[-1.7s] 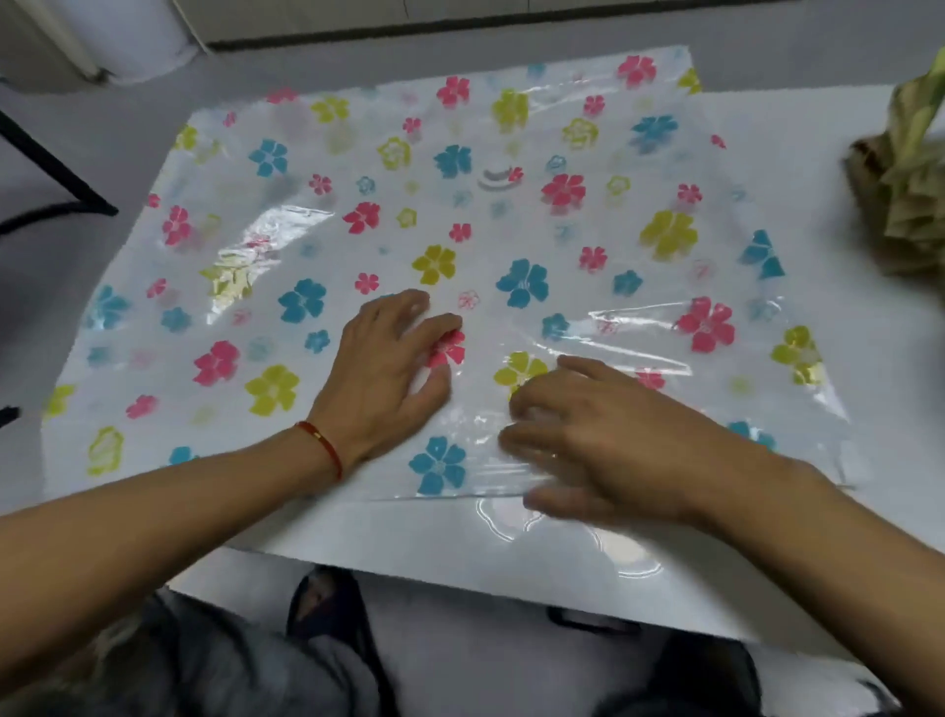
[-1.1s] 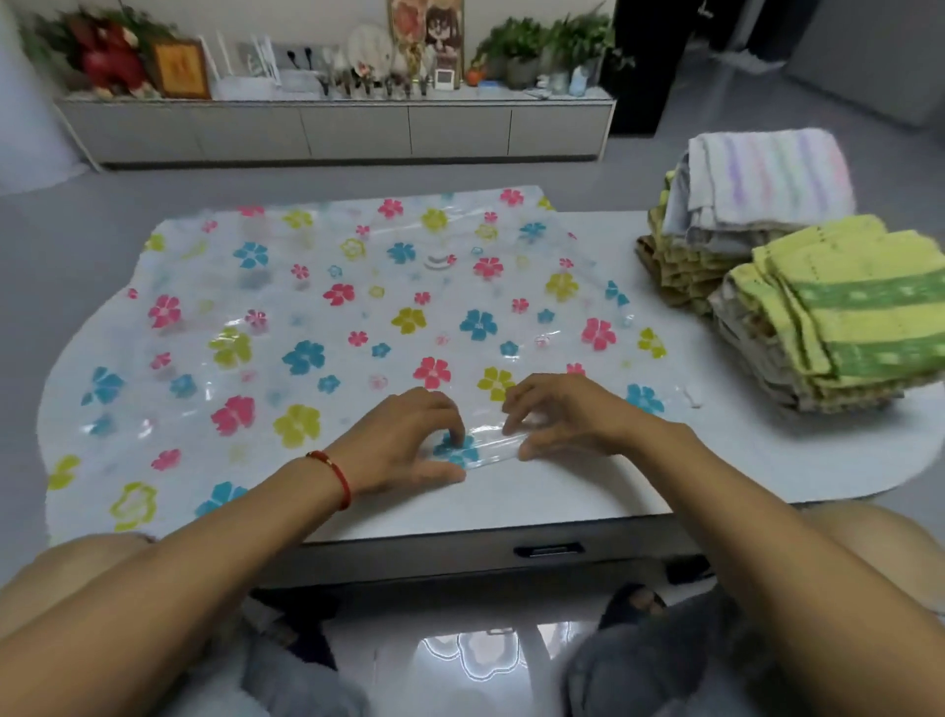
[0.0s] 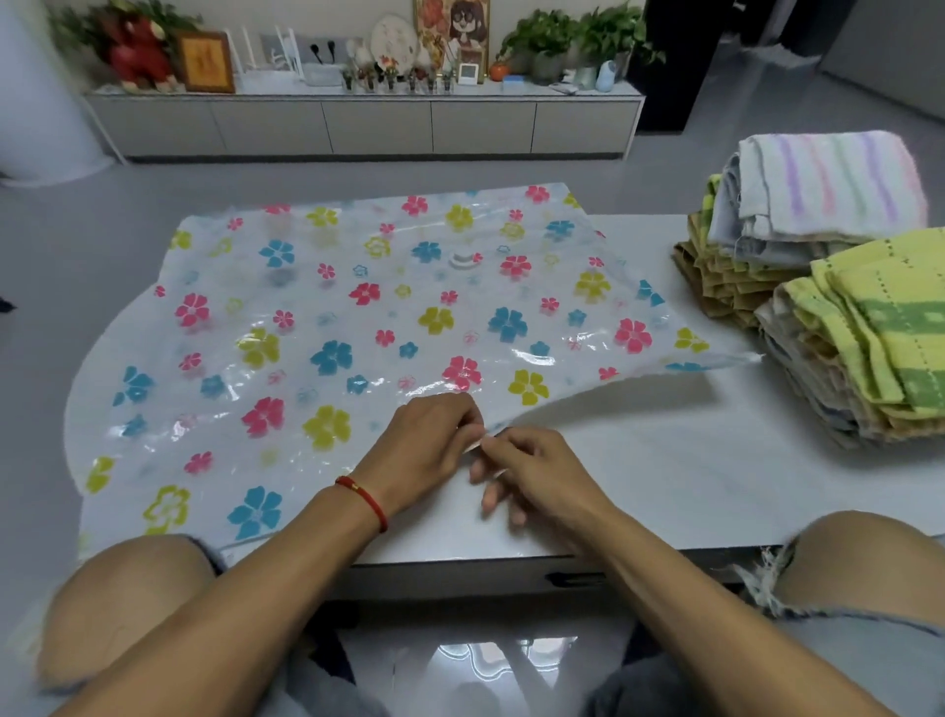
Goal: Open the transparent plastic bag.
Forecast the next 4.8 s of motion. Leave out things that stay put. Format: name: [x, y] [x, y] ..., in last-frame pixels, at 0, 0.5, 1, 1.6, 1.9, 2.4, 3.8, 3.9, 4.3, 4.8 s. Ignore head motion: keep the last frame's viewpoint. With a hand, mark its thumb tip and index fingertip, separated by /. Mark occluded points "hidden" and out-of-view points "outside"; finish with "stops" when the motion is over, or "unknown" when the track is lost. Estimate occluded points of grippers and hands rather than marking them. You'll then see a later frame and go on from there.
transparent flower-print plastic bag: [391, 333] [397, 333] [402, 330] [398, 322] [400, 319] [411, 299] [420, 314] [421, 311] [428, 329] [426, 332]
left hand: [477, 423]/[473, 433] [464, 426]/[472, 424] [460, 427]/[471, 429] [455, 430]/[482, 377] [427, 359]/[459, 300] [405, 345]/[488, 267] [418, 372]/[435, 341] [409, 380]/[420, 318] [363, 336]/[397, 246] [358, 380]/[374, 321]
right hand: [484, 433]/[476, 461] [498, 443]/[487, 469] [505, 452]/[490, 484] [522, 497]/[499, 438] [532, 469]/[544, 394] [598, 419]/[603, 363] [432, 408]/[429, 415] [427, 407]/[425, 418] [463, 491]/[464, 470] [411, 440]/[405, 466]

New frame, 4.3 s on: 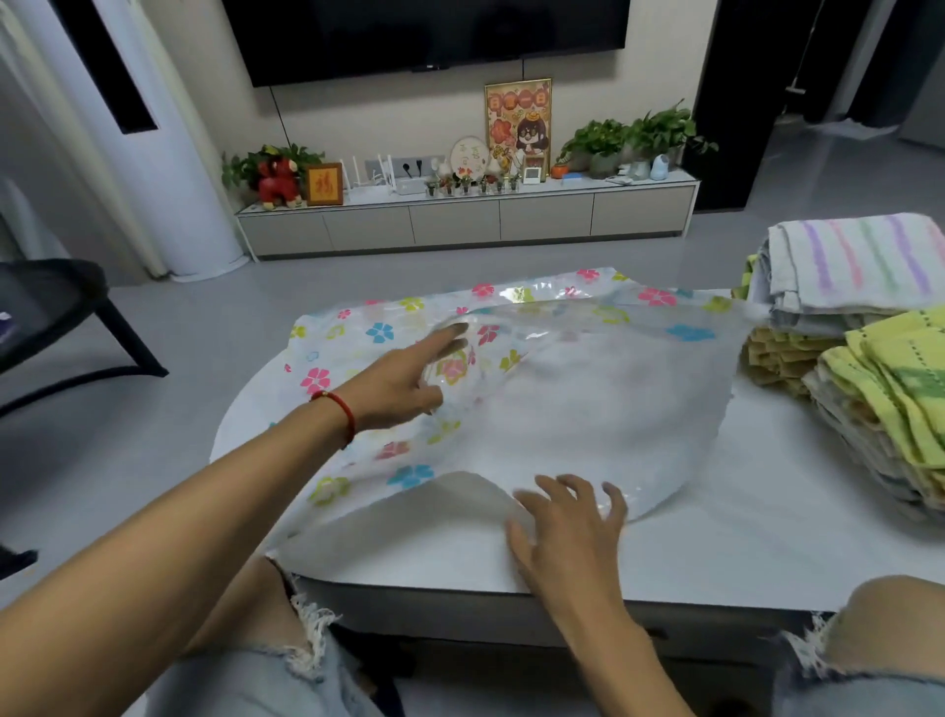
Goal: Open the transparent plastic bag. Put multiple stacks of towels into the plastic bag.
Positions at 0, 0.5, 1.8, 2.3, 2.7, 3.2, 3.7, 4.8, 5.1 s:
transparent flower-print plastic bag: [487, 392] [484, 395] [499, 393] [513, 400] [453, 402] [445, 409] [448, 404] [445, 415] [441, 418]
yellow towel with green bands: [904, 377] [904, 377] [904, 377] [904, 377] [904, 377] [904, 377] outside outside [766, 428]
left hand: [435, 395]/[463, 326] [430, 427]/[444, 383] [344, 446]/[393, 401] [454, 388]/[490, 344] [461, 340]/[501, 288] [508, 370]/[509, 283] [530, 383]/[530, 292] [504, 411]/[519, 306] [495, 405]/[516, 293]
right hand: [513, 533]/[514, 514] [469, 482]/[464, 504] [384, 504]/[379, 510] [535, 463]/[560, 420] [497, 485]/[508, 428] [628, 440]/[624, 418] outside outside [783, 397]/[744, 353]

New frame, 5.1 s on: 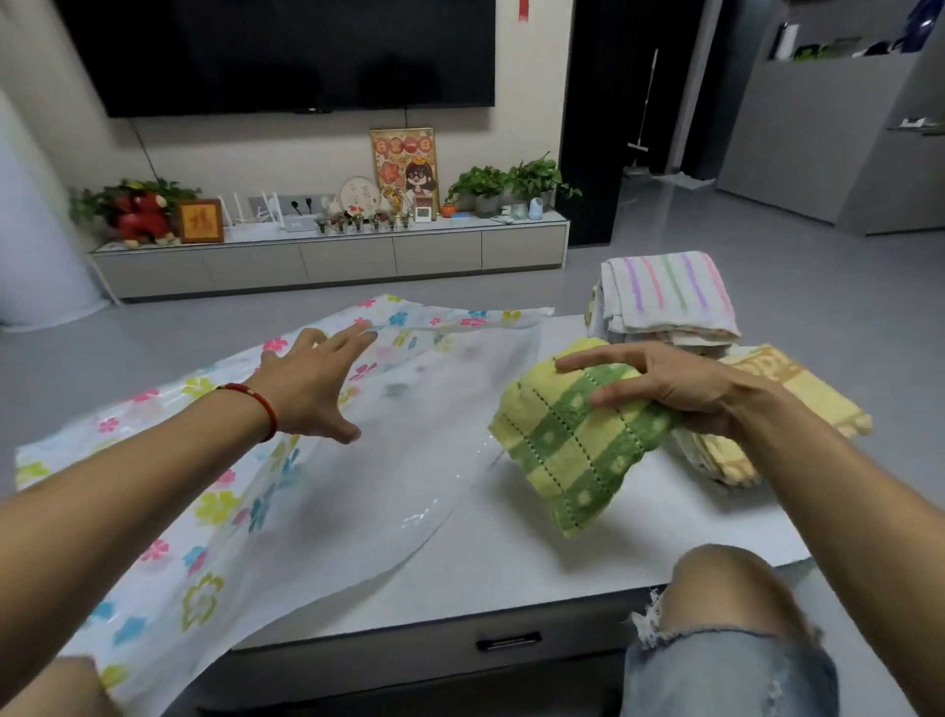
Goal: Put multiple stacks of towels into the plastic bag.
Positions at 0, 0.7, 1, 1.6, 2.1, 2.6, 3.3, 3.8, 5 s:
transparent flower-print plastic bag: [303, 458] [310, 425] [311, 422] [304, 434] [333, 437] [330, 436] [285, 447] [290, 423] [314, 434]
yellow towel with green bands: [583, 432] [405, 363] [407, 354] [390, 357] stops
yellow towel with orange border: [790, 399] [790, 399] [790, 399] [790, 399] [790, 399] [763, 412] [441, 401] [313, 412] [306, 401]
left hand: [360, 438]/[375, 329] [331, 392]/[361, 288] [335, 394]/[362, 291] [345, 404]/[367, 301] [383, 421]/[397, 316] [384, 413]/[392, 311] [349, 382]/[371, 285] [322, 369]/[352, 277] [339, 409]/[363, 327]
right hand: [589, 404]/[561, 370] [402, 377]/[426, 342] [395, 369]/[423, 342] [407, 396]/[399, 380] [732, 384]/[728, 368] [743, 408]/[790, 365] [471, 390]/[454, 362] [302, 413]/[312, 402] [686, 299]/[692, 288]

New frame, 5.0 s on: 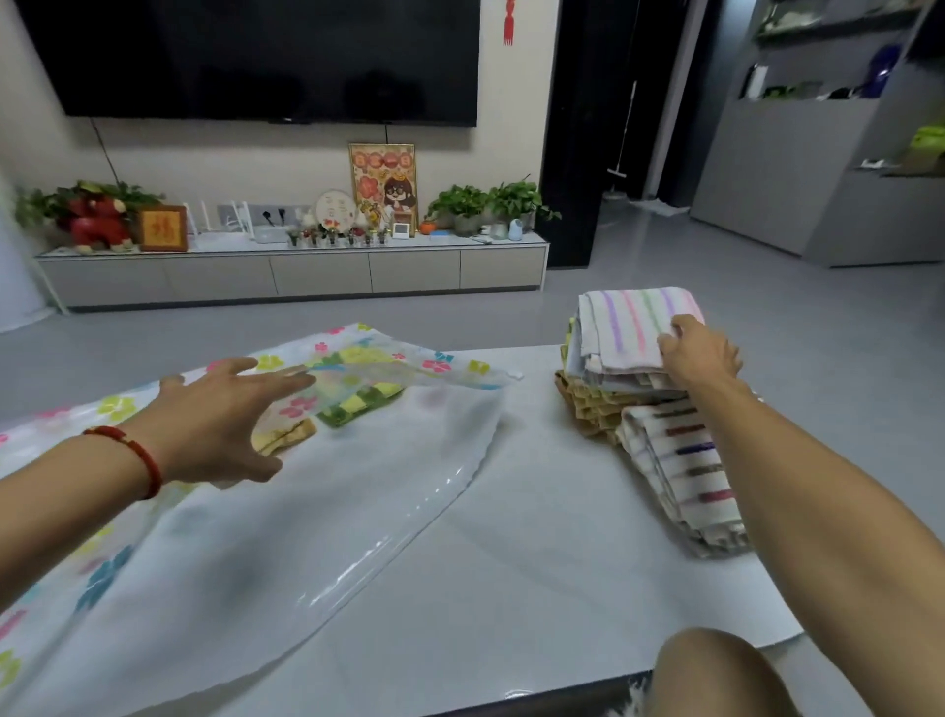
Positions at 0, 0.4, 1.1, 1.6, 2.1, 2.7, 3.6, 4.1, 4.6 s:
transparent flower-print plastic bag: [244, 495] [239, 490] [198, 512] [212, 495] [196, 484] [183, 504] [218, 519] [261, 484] [209, 497]
white towel with pastel stripes: [638, 328] [623, 338] [308, 556] [123, 565] [142, 473] [111, 494] stops
gray towel: [613, 380] [613, 380] [613, 380] [613, 380] [613, 380] [613, 380] [613, 380] [624, 347] [576, 437]
left hand: [276, 465]/[312, 367] [255, 460]/[299, 340] [148, 570]/[197, 433] [90, 536]/[159, 377] [81, 528]/[145, 376] [79, 537]/[145, 381] [317, 465]/[349, 372] [305, 416]/[322, 322] [301, 405]/[314, 301]
right hand: [669, 340]/[676, 328] [645, 335]/[637, 315] [335, 530]/[289, 486] [182, 550]/[158, 504] [86, 520]/[125, 497] [136, 560]/[115, 512] [627, 396]/[622, 383] [638, 363]/[652, 319] [610, 407]/[573, 365]

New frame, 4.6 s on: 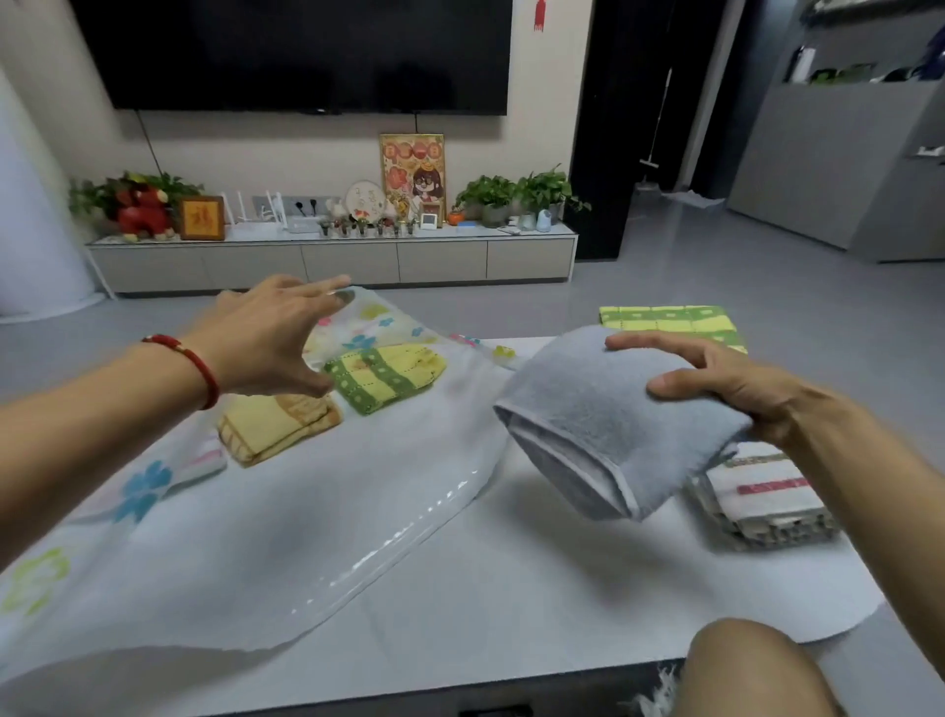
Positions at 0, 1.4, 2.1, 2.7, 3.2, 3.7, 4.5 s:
transparent flower-print plastic bag: [258, 466] [258, 460] [296, 480] [274, 502] [222, 514] [221, 466] [222, 490]
gray towel: [613, 421] [389, 365] stops
white towel with red, blue and brown stripes: [760, 480] [760, 480] [752, 447] [764, 460] [483, 524] [278, 361] [298, 406]
left hand: [343, 382]/[356, 282] [354, 388]/[373, 298] [407, 415]/[415, 322] [371, 436]/[388, 361] [257, 477]/[291, 348] [214, 404]/[251, 259] [279, 439]/[304, 317]
right hand: [650, 392]/[611, 349] [491, 445]/[474, 441] [802, 433]/[815, 425] [784, 424]/[761, 407] [525, 461]/[492, 432] [288, 381]/[284, 356] [376, 471]/[355, 464]

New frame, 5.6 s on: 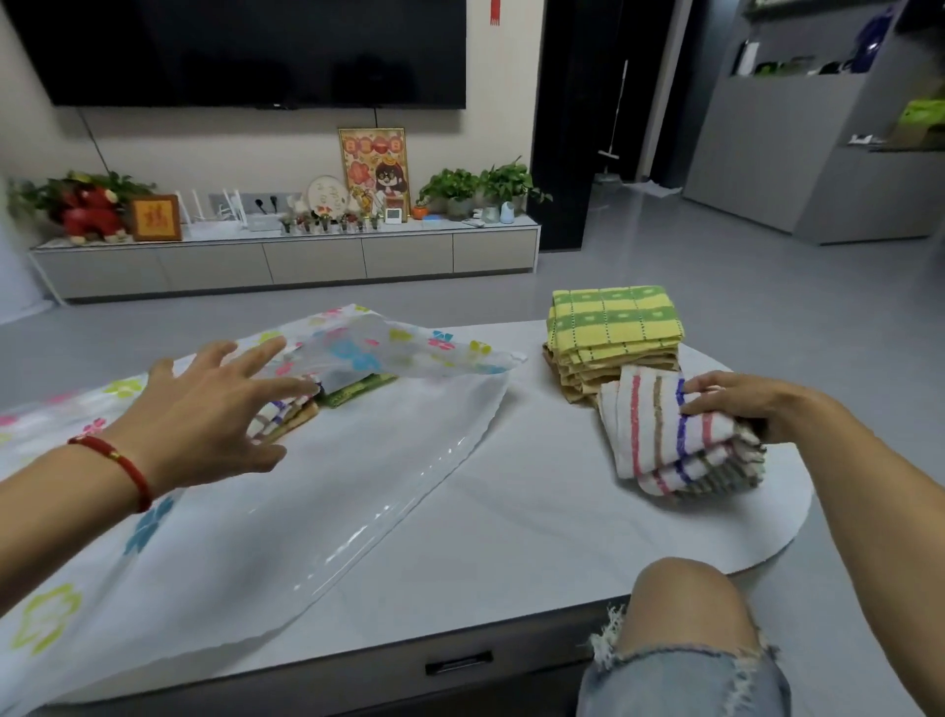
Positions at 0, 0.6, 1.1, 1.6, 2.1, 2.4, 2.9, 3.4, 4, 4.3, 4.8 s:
transparent flower-print plastic bag: [251, 473] [185, 473] [168, 437] [175, 447] [204, 485] [261, 460] [245, 476] [215, 492] [227, 464] [216, 452] [247, 477]
white towel with red, blue and brown stripes: [672, 426] [313, 494] [131, 403] [133, 424] [80, 453] [80, 453] [80, 453] hidden hidden hidden hidden
white towel with green and dark stripes: [731, 473] [731, 473] [731, 473] [731, 473] [731, 473] [731, 473] [682, 430] [518, 464] [394, 391] [384, 381] [390, 388]
left hand: [300, 456]/[323, 379] [117, 516]/[172, 358] [42, 483]/[113, 307] [77, 487]/[134, 322] [283, 479]/[335, 379] [353, 485]/[396, 412] [356, 474]/[394, 373] [340, 414]/[369, 305] [324, 408]/[359, 300] [323, 401]/[355, 292] [348, 431]/[380, 324]
right hand: [682, 413]/[683, 397] [384, 435]/[362, 418] [115, 407]/[134, 382] [142, 479]/[139, 440] [477, 466]/[455, 466] [674, 401]/[663, 388] [689, 415]/[693, 371] [528, 427]/[494, 408] [399, 404]/[411, 391] [399, 394]/[406, 376] [539, 433]/[527, 432]

